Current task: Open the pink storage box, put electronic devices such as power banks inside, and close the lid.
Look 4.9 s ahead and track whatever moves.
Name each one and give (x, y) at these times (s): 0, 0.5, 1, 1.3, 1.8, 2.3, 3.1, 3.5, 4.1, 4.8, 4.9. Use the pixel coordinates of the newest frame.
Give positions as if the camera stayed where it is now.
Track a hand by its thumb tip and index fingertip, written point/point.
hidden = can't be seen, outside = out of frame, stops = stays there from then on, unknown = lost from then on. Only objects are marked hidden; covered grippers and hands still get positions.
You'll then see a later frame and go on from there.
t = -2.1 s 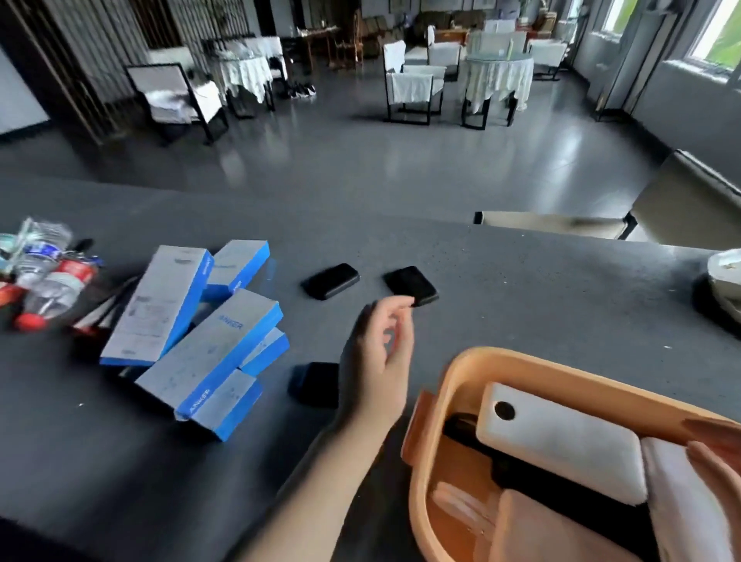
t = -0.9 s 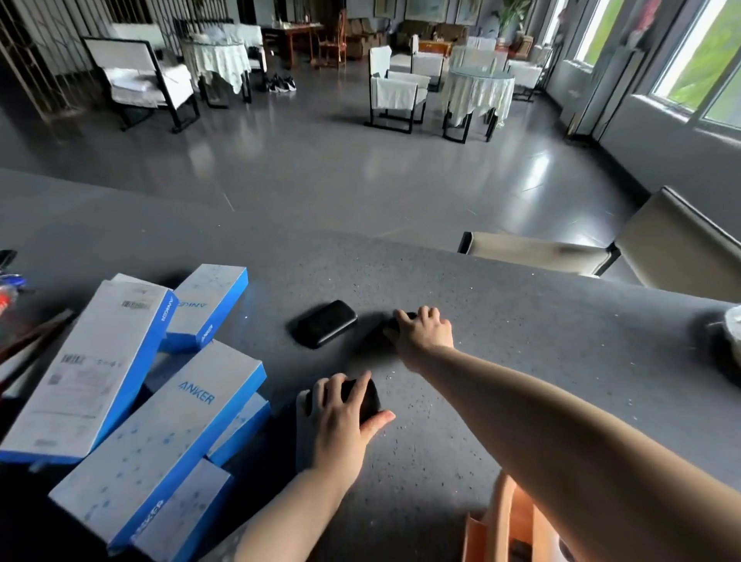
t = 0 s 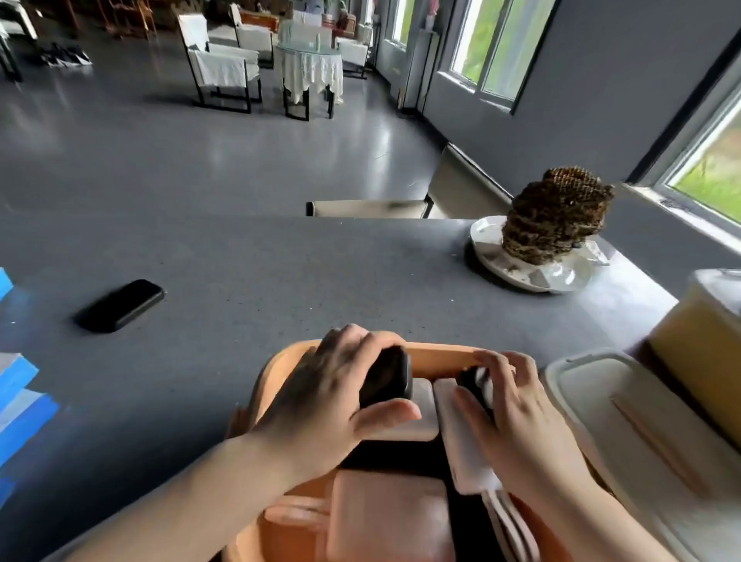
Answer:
small black power bank: (386, 378) (441, 485) (438, 507) (403, 501) (403, 501) (403, 501) (403, 501) hidden hidden hidden hidden
small black power bank: (482, 389) (481, 420) (479, 419) (494, 427) (494, 427) (494, 427) (494, 427) (494, 427) (494, 427) hidden hidden
small black power bank: (123, 305) (123, 305) (123, 305) (123, 305) (123, 305) (116, 311) (387, 406) (397, 490) (459, 511) hidden hidden
white lid with peach handle: (654, 446) (654, 446) (654, 446) (654, 446) (654, 446) (654, 446) (654, 446) (654, 446) (654, 446) (664, 445) (663, 411)
left hand: (421, 403)/(405, 344) (464, 516)/(437, 443) (459, 539)/(449, 463) (365, 342)/(374, 345) (133, 387)/(131, 365) (139, 373)/(137, 365) (319, 378)/(329, 341) (345, 407)/(346, 352) (565, 383)/(558, 334) (604, 396)/(579, 338) (608, 363)/(582, 307)
right hand: (455, 389)/(470, 364) (515, 373)/(502, 362) (508, 370)/(497, 362) (479, 377)/(470, 375) (176, 294)/(177, 274) (117, 330)/(99, 292) (356, 427)/(368, 369) (371, 530)/(369, 441) (642, 410)/(646, 398) (642, 388)/(649, 411) (643, 369)/(643, 378)

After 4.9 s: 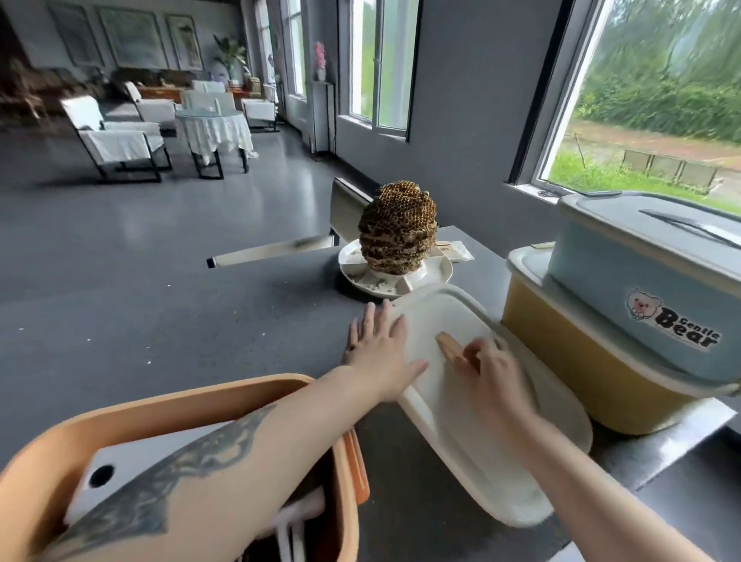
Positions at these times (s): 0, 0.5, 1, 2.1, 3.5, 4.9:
white lid with peach handle: (480, 388) (199, 452) (160, 520) (152, 511) (138, 540) outside
left hand: (425, 355)/(402, 307) (132, 444)/(97, 355) (80, 556)/(72, 464) (214, 537)/(231, 475) (288, 491)/(282, 426) (45, 549)/(18, 493)
right hand: (456, 352)/(463, 361) (177, 414)/(215, 404) (121, 508)/(149, 474) (301, 456)/(339, 437) (310, 455)/(329, 427) outside/(110, 497)

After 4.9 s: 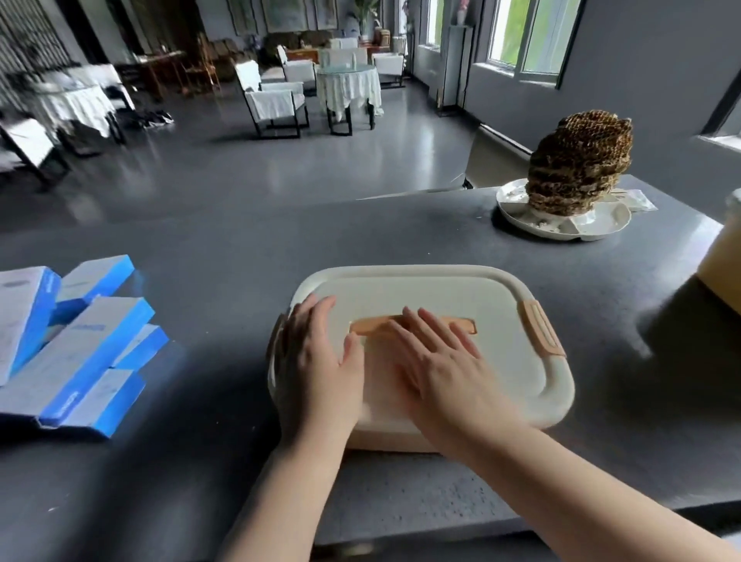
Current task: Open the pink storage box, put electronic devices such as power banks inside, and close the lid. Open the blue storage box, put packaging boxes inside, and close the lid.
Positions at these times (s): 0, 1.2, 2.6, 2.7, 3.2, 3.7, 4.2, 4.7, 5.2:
peach-pink storage box: (411, 440) (420, 439) (380, 231) stops
white lid with peach handle: (417, 336) (411, 327) (370, 170) (373, 169) (366, 180) stops
blue storage box with bear sticker: outside outside outside outside outside outside outside (579, 238) (323, 384)
white lid with blue handle: outside outside outside outside outside outside outside (552, 147) (287, 302)
left hand: (346, 333)/(329, 296) (375, 371)/(364, 341) (369, 195)/(351, 183) (368, 195)/(350, 183) (658, 203)/(657, 161) outside outside (461, 156)/(429, 153) (206, 336)/(158, 344)
right hand: (398, 361)/(383, 311) (460, 377)/(454, 332) (410, 194)/(411, 181) (411, 196)/(413, 184) (723, 201)/outside outside outside (657, 185)/(682, 122) (375, 320)/(384, 253)

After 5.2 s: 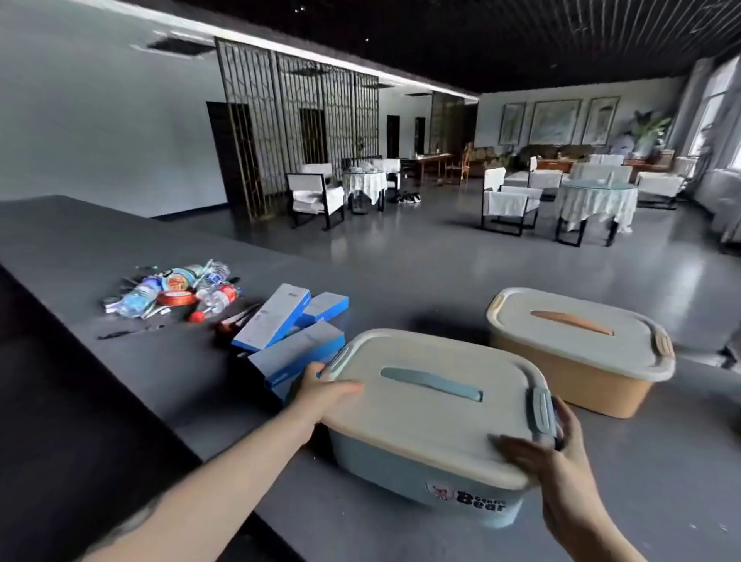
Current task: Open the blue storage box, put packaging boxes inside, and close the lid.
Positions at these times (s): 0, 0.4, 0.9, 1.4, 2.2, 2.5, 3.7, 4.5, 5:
blue storage box with bear sticker: (428, 475) (358, 432) (351, 427) (351, 427) (351, 427) (351, 427) (351, 427) (396, 402) (382, 395)
white lid with blue handle: (432, 390) (399, 383) (397, 381) (397, 381) (401, 383) (400, 382) outside (557, 497) (557, 497)
left hand: (369, 386)/(340, 373) (337, 376)/(320, 361) (422, 379)/(423, 345) (413, 366)/(411, 352) (329, 338)/(331, 353) (327, 333)/(328, 328) outside/(587, 506) (339, 363)/(326, 333) (314, 352)/(300, 335)
right hand: (498, 450)/(537, 393) (435, 451)/(489, 399) (475, 396)/(503, 417) (497, 387)/(516, 378) (383, 375)/(390, 366) (385, 375)/(394, 365) outside (456, 395)/(488, 373) (427, 395)/(466, 366)

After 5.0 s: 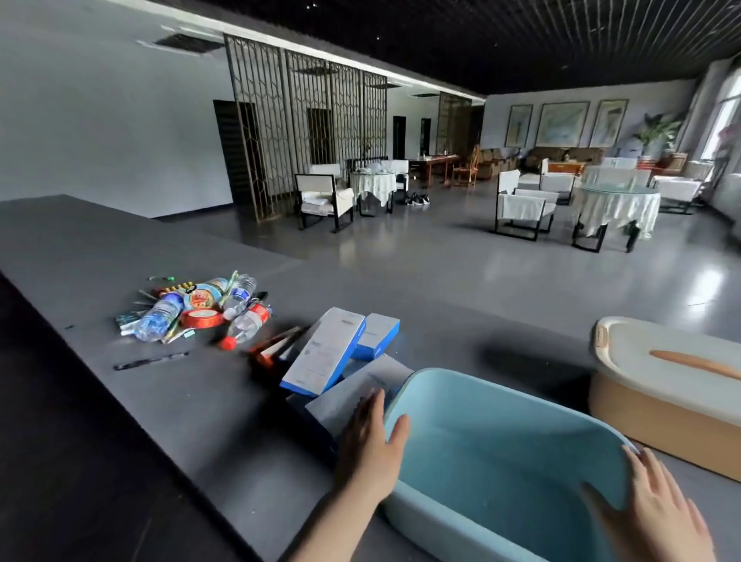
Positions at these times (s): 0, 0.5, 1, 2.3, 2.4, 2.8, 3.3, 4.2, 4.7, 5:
long white and blue Anker box: (353, 396) (353, 396) (368, 405) (478, 474) (480, 497) stops
white and blue Anker box with barcodes: (325, 350) (328, 346) (325, 347) (439, 345) (447, 350) (486, 431) (479, 440) (445, 428) stops
long white and blue Anker box: hidden hidden (362, 379) (362, 379) (362, 379) (362, 379) (362, 379) (361, 386) (349, 346) (434, 327)
wide white and blue Anker box: (350, 448) (350, 448) (350, 448) (350, 448) (350, 448) (350, 448) (350, 448) (324, 445) (308, 394) (373, 356)
left hand: (401, 411)/(376, 382) (337, 355)/(324, 322) (340, 361)/(329, 329) (445, 364)/(446, 318) (451, 369)/(457, 321) (476, 463)/(522, 412) (470, 463)/(506, 432) (295, 452)/(324, 393) (277, 405)/(305, 354) (345, 379)/(360, 324)
right hand: (571, 483)/(616, 440) (339, 351)/(379, 330) (343, 382)/(401, 364) (464, 486)/(451, 420) (479, 459)/(473, 405) (594, 436)/(635, 418) (583, 448)/(621, 423) (343, 395)/(374, 369) (331, 334)/(340, 343) (423, 329)/(427, 307)

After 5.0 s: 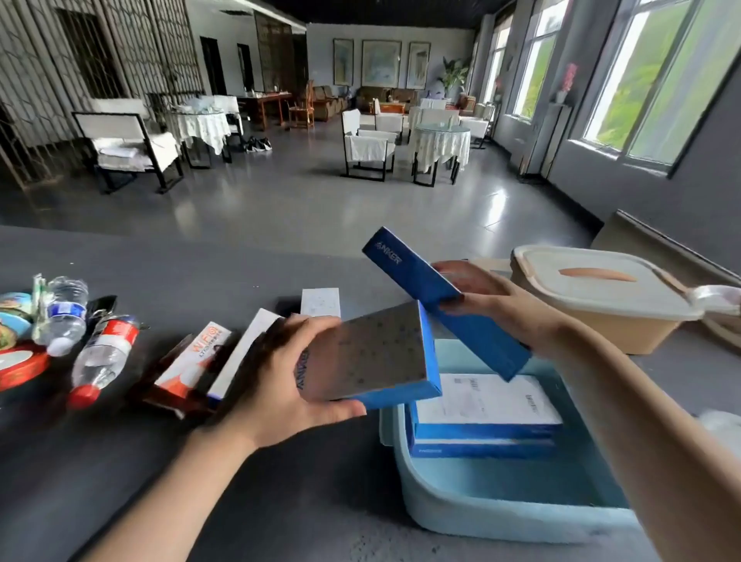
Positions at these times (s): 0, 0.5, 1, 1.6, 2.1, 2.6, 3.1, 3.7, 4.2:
long white and blue Anker box: (446, 304) (480, 400) (481, 398) (487, 377) stops
wide white and blue Anker box: (365, 357) (469, 316) (493, 325) (552, 432) (553, 453) (504, 474) (508, 464) hidden hidden
small white and blue Anker box: (321, 305) (321, 305) (321, 305) (321, 305) (321, 305) (321, 305) (321, 305) (323, 322) (324, 311)
white and blue box with red stamp: (243, 351) (243, 351) (243, 351) (243, 351) (243, 351) (243, 351) (243, 351) (268, 344) (254, 326)
left hand: (365, 409)/(346, 323) (456, 357)/(431, 296) (479, 365)/(449, 306) (563, 480)/(526, 389) (454, 393)/(433, 353) (454, 387)/(429, 358) (414, 384)/(409, 364) (294, 372)/(259, 328) (273, 342)/(240, 313)
right hand: (441, 311)/(424, 280) (501, 431)/(471, 365) (488, 416)/(472, 359) (554, 480)/(528, 388) (581, 485)/(534, 420) (526, 505)/(485, 440) (503, 411)/(482, 394) (300, 315)/(322, 298) (305, 324)/(330, 309)

